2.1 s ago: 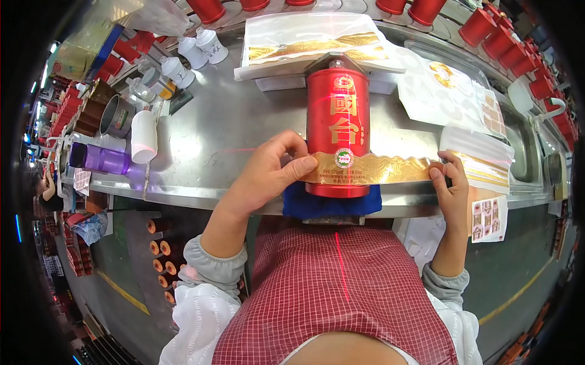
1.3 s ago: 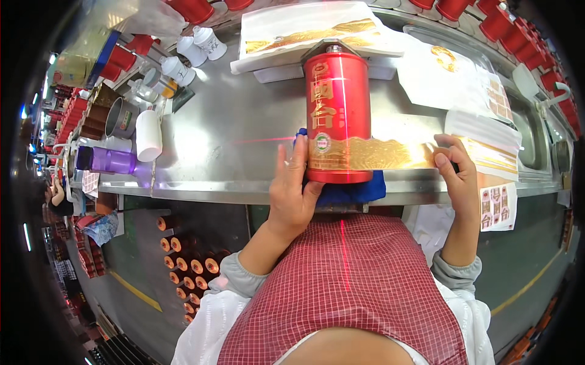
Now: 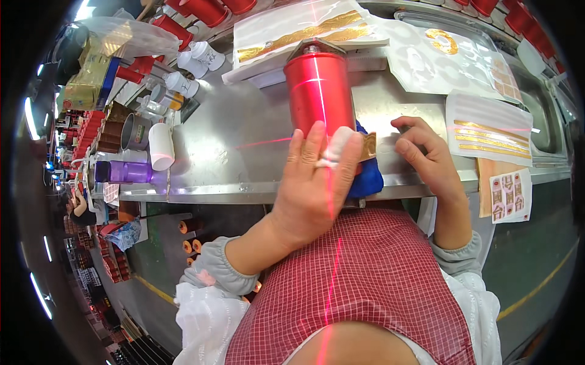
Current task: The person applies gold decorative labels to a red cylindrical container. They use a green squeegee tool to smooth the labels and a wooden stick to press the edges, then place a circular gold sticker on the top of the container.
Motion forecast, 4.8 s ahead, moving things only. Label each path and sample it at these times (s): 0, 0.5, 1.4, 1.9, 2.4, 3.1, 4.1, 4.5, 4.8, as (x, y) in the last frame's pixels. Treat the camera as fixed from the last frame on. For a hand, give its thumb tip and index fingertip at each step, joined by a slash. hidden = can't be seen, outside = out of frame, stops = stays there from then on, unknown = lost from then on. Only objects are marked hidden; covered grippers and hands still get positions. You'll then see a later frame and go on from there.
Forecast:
wide gold wavy label: (364, 146) (338, 152) (329, 152) (334, 153) (323, 151) (324, 153) (326, 152) (331, 150) (326, 152)
green squeegee: hidden (391, 145) hidden hidden hidden (368, 151) hidden hidden hidden
left hand: (340, 176)/(348, 135) (331, 190)/(325, 144) (344, 182)/(311, 133) (338, 185)/(309, 135) (296, 150)/(288, 109) (310, 143)/(303, 108) (319, 154)/(287, 94) (320, 140)/(286, 100) (325, 188)/(289, 147)
right hand: (397, 147)/(399, 148) (373, 155)/(370, 142) (337, 152)/(351, 152) (354, 184)/(363, 127) (352, 175)/(349, 133) (366, 140)/(358, 123) (346, 183)/(351, 123) (347, 179)/(350, 124) (351, 175)/(352, 125)

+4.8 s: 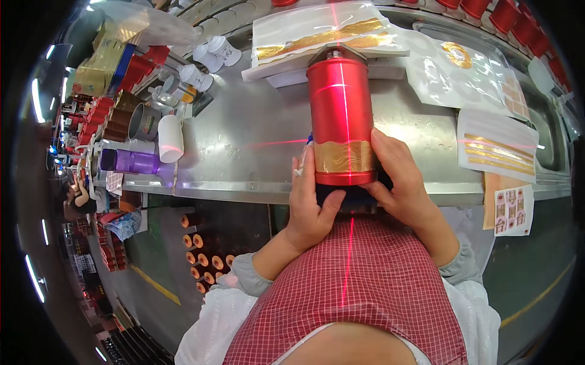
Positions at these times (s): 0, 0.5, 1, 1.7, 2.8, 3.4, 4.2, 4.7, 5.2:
wide gold wavy label: (344, 156) (349, 155) (342, 156) (344, 157) (344, 157) (346, 158) (353, 156) (349, 158) (356, 158)
green squeegee: hidden (429, 133) (379, 130) (389, 156) (387, 141) (384, 153) (396, 163) (394, 159) (397, 155)
left hand: (340, 192)/(306, 149) (357, 183)/(316, 116) (358, 183)/(311, 121) (338, 188)/(310, 122) (323, 159)/(322, 120) (333, 150)/(338, 119) (349, 184)/(334, 141) (350, 188)/(330, 134) (348, 184)/(345, 143)
right hand: (365, 181)/(372, 132) (425, 127)/(436, 95) (380, 126)/(390, 93) (389, 152)/(394, 123) (388, 138)/(375, 108) (383, 151)/(371, 121) (395, 159)/(386, 135) (394, 152)/(389, 128) (395, 147)/(390, 123)

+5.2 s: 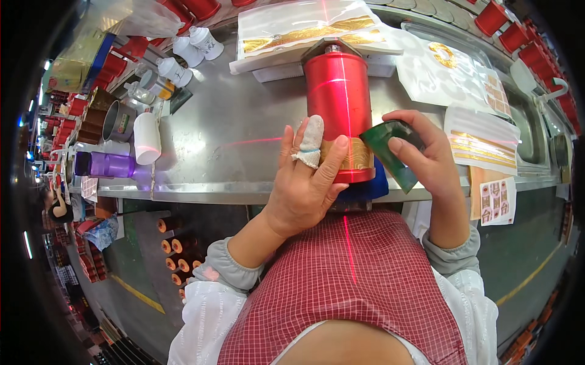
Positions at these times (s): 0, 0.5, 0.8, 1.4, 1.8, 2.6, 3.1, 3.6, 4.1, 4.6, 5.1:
wide gold wavy label: (353, 154) (341, 151) (336, 155) (347, 152) (337, 151) (341, 152) (341, 154) (340, 153) (341, 152) (343, 153) (338, 155)
green squeegee: (393, 151) (364, 167) (343, 185) (368, 117) (368, 155) (375, 120) (369, 141) (359, 138) (371, 128) (372, 133) (366, 155)
left hand: (344, 181)/(342, 139) (341, 182)/(314, 133) (343, 181)/(310, 130) (353, 183)/(313, 125) (353, 185)/(311, 127) (352, 186)/(306, 125) (351, 183)/(310, 124) (349, 184)/(307, 123) (348, 183)/(306, 125) stops
right hand: (392, 143)/(386, 120) (371, 162)/(366, 145) (360, 168)/(361, 160) (373, 138)/(372, 121) (374, 161)/(374, 145) (379, 134)/(382, 119) (374, 156)/(378, 141) (372, 163)/(373, 150) (375, 149)/(379, 130) (375, 158)/(376, 143) (373, 156)/(376, 142)

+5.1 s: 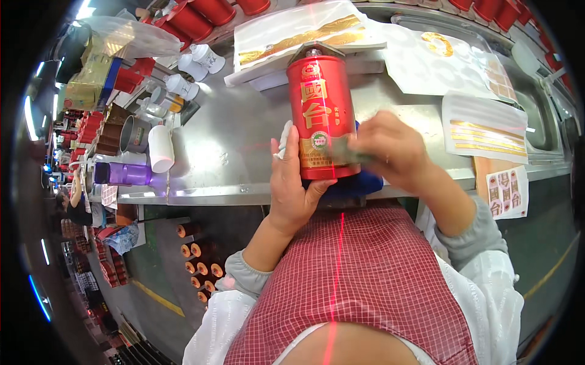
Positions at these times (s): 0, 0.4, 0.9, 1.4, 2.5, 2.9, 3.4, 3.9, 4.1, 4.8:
green squeegee: (350, 151) (361, 117) (357, 148) (351, 176) (355, 168) (356, 149) (358, 172) (358, 174) (362, 164) (359, 157)
right hand: (359, 152)/(358, 138) (359, 153)/(361, 139) (359, 150)/(360, 136) (358, 158)/(358, 145) (358, 161)/(358, 147) (361, 148)/(363, 137) (364, 163)/(364, 150) (363, 166)/(363, 153) (362, 154)/(363, 140) (362, 157)/(362, 144)

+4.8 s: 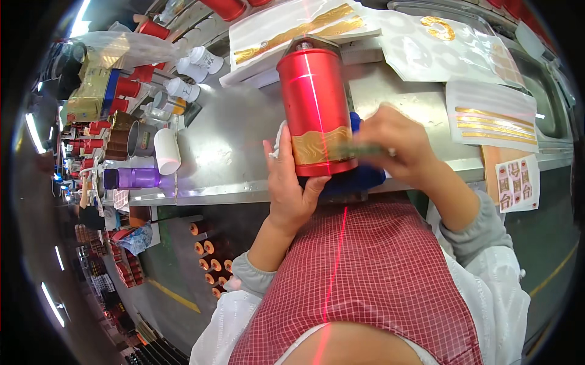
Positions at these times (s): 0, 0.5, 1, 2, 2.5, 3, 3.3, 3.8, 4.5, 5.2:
green squeegee: (357, 151) (351, 170) (352, 169) (357, 164) (357, 165) (355, 164) (360, 132) (366, 127) (365, 154) (358, 160)
right hand: (360, 151)/(359, 137) (358, 156)/(358, 143) (359, 156)/(357, 140) (362, 161)/(360, 148) (360, 163)/(360, 151) (358, 163)/(357, 149) (361, 148)/(362, 134) (366, 145)/(365, 131) (364, 151)/(363, 136) (361, 158)/(361, 144)

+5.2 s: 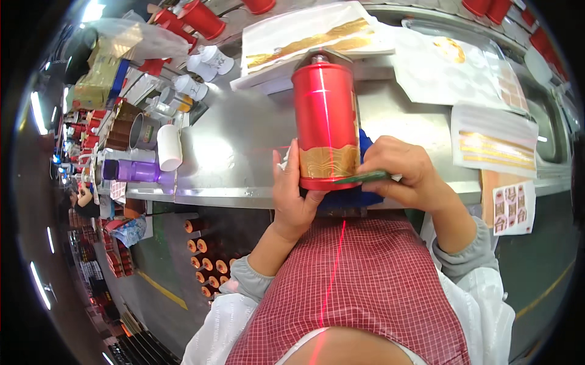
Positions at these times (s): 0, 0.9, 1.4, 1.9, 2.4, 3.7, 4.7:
green squeegee: (362, 177) hidden hidden (511, 155) (477, 146) (406, 170) (419, 175)
thin gold strip label: hidden hidden (486, 157) (477, 155) (416, 188) (366, 172) (372, 173)
left hand: (330, 186)/(290, 141) (319, 187)/(283, 137) (317, 181)/(285, 135) (316, 180)/(285, 134) (317, 185)/(295, 140) (315, 189)/(298, 158) (317, 175)/(303, 128)
right hand: (364, 175)/(367, 161) (499, 148)/(492, 132) (504, 172)/(503, 158) (494, 164)/(496, 155) (458, 181)/(462, 178) (380, 183)/(392, 179) (398, 185)/(408, 184)

